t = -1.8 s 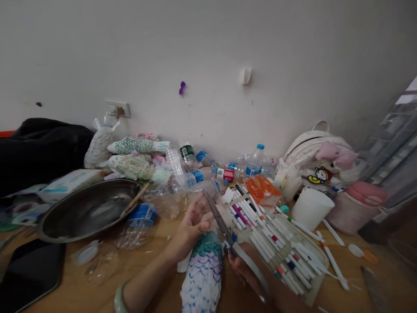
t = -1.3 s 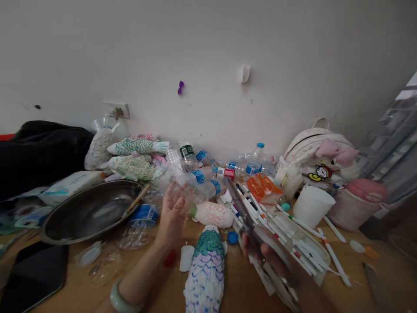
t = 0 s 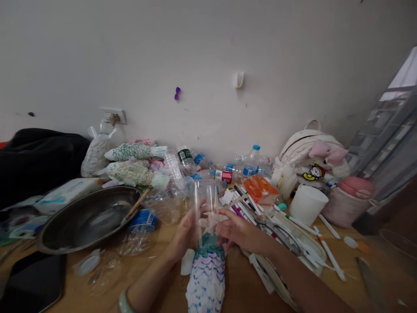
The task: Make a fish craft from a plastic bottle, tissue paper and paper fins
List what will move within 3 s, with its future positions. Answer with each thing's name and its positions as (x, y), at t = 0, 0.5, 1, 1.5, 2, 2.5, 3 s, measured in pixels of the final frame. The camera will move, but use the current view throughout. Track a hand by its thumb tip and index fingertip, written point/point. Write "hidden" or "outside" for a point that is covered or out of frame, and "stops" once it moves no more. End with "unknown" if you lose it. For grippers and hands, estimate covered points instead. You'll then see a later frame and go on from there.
cut clear plastic bottle section: (206, 208) (258, 166) hidden hidden hidden hidden hidden
small clear plastic strip: hidden hidden hidden (216, 214) (230, 211) (219, 212) hidden
left hand: (191, 216)/(207, 199) (190, 204)/(201, 197) (194, 207)/(203, 205) (207, 213)/(207, 207) (199, 232)/(195, 233) (211, 207)/(209, 213) (189, 197)/(198, 195)
right hand: (217, 229)/(213, 212) (260, 175)/(253, 178) (239, 251)/(235, 250) (222, 214)/(223, 221) (232, 208)/(231, 210) (231, 212)/(233, 223) (303, 192)/(303, 186)

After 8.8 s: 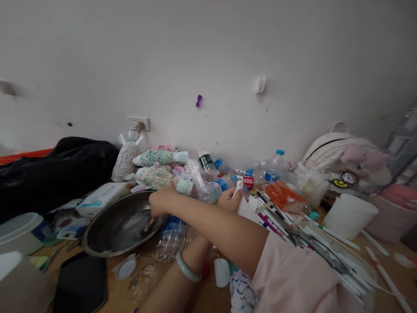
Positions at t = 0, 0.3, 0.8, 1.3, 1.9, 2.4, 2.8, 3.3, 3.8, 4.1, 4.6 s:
white tissue sheet: (244, 204) (245, 206) (247, 206) (234, 184) (266, 228) (286, 221) (296, 214) (296, 214) (296, 214) (296, 214) (280, 211)
wooden-handled brush: (154, 217) (156, 216) (160, 215) (165, 218) stops
clear unlabeled plastic bottle: (172, 238) (172, 239) (172, 239) (172, 239) (172, 239) (174, 243) (174, 257) (178, 260) hidden hidden hidden
left hand: (243, 189)/(244, 195) (242, 191)/(243, 198) (243, 191)/(244, 196) (236, 186)/(238, 188) (264, 215)/(261, 213) (257, 200)/(265, 200) (268, 212)/(259, 193) (288, 248)/(287, 232) (256, 219)/(252, 219) (252, 210)/(251, 217) (261, 210)/(259, 210)
right hand: (155, 215)/(155, 207) (155, 216)/(155, 207) (156, 217)/(158, 207) (219, 189)/(222, 172) (264, 210)/(254, 201) (266, 206)/(261, 201) (261, 214)/(259, 223) (266, 217)/(265, 221) (260, 215)/(261, 220) (268, 204)/(266, 213) (283, 206)/(280, 202)

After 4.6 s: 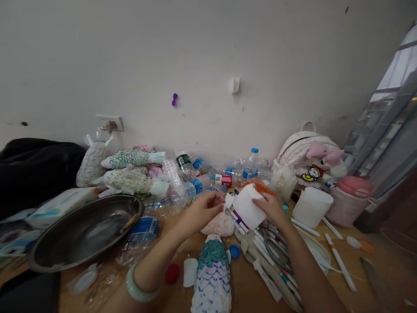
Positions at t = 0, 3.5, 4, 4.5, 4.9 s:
white tissue sheet: (250, 206) (241, 219) stops
wooden-handled brush: (130, 223) (118, 215) (122, 188) (93, 196) (90, 206)
metal bowl of white glue: hidden hidden outside (33, 213) (38, 215)
right hand: (253, 201)/(251, 198) (115, 221)/(120, 211) (130, 179)/(135, 185) (112, 183)/(108, 185) (98, 195)/(97, 199)

